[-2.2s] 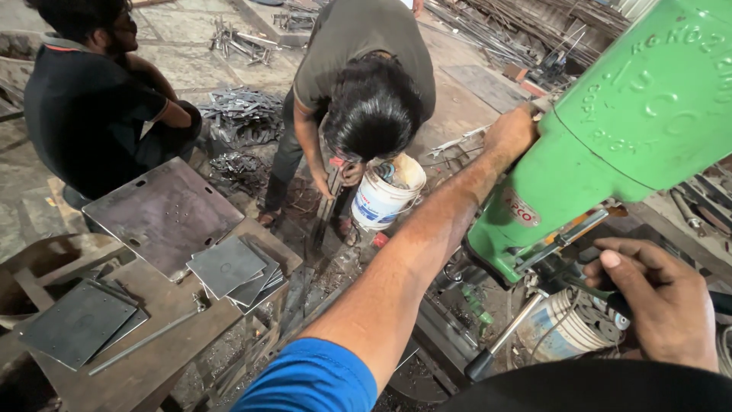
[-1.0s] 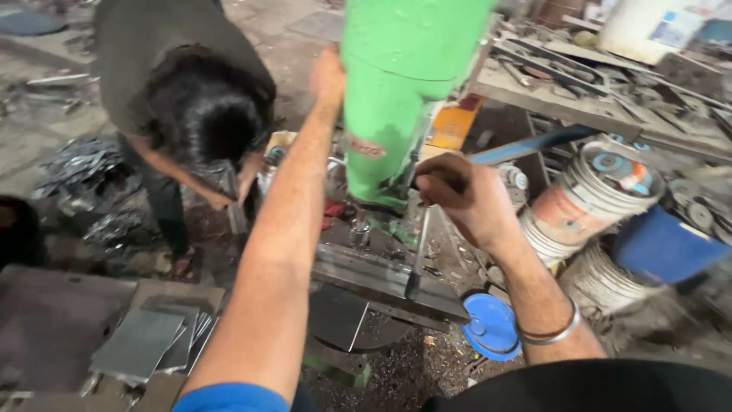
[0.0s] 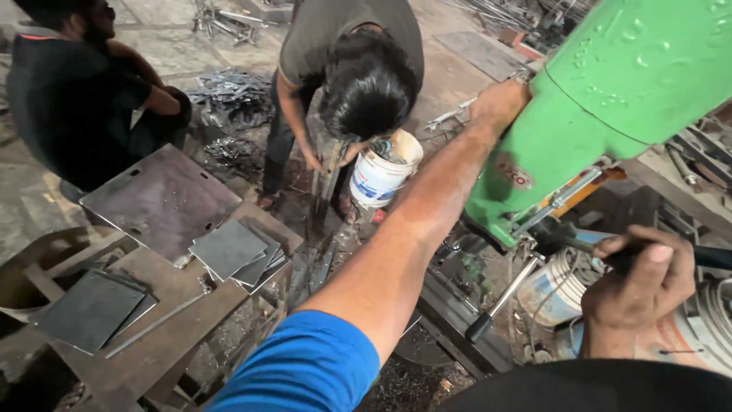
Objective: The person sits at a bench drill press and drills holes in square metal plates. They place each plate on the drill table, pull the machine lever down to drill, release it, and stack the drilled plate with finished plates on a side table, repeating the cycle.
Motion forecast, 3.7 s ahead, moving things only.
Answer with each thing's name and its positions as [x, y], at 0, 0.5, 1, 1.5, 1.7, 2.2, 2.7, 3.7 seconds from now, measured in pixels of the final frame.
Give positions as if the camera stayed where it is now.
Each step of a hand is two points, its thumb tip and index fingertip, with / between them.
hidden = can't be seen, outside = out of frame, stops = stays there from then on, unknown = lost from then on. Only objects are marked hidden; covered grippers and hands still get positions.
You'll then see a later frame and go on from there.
drill press feed lever with black grips: [560, 241] [573, 252] [582, 254] [574, 254] [573, 256] [587, 252] [561, 243] [561, 243]
left hand: [529, 92]/[519, 94] [526, 97]/[520, 91] [530, 98]/[523, 92] [531, 96]/[521, 91] [532, 98]/[517, 94] [522, 116]/[519, 108] [540, 115]/[532, 107] [490, 111]/[484, 110]
right hand: [639, 245]/[611, 239] [644, 308]/[589, 276] [640, 326]/[590, 268] [570, 332]/[541, 290] [570, 337]/[542, 292] [581, 335]/[555, 288] outside outside

